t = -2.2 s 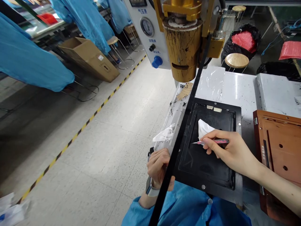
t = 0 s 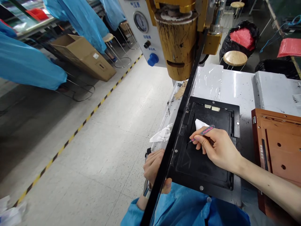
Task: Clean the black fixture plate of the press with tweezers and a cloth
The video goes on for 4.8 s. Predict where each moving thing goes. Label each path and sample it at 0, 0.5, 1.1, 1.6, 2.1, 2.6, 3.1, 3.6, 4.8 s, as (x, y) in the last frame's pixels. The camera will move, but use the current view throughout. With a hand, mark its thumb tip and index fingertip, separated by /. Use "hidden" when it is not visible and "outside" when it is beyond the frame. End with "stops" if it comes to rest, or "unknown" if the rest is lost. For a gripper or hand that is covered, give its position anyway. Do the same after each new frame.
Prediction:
black hinged fixture frame: (175, 132) (176, 132) (178, 132) (178, 132) (177, 132) (177, 132) (182, 135) (184, 134) (187, 134)

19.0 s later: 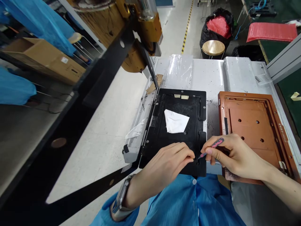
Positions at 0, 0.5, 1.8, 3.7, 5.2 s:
pink-handled tweezers: (211, 148) (210, 149) (218, 137) (197, 137) (205, 117)
left hand: (190, 158)/(194, 161) (192, 162)/(196, 163) (180, 153)/(183, 159) unknown
right hand: (204, 150)/(205, 160) (202, 150)/(202, 159) (215, 133)/(212, 143) (200, 132)/(198, 142) (201, 117)/(203, 126)

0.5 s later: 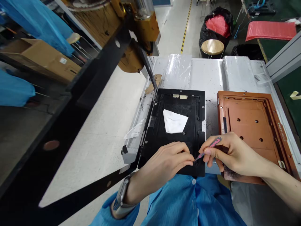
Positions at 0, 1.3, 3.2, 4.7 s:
pink-handled tweezers: (208, 149) (217, 137) (195, 137) (203, 117)
left hand: (191, 163)/(195, 163) (179, 154)/(181, 159) unknown
right hand: (201, 150)/(201, 159) (214, 133)/(211, 143) (198, 132)/(197, 142) (199, 117)/(202, 126)

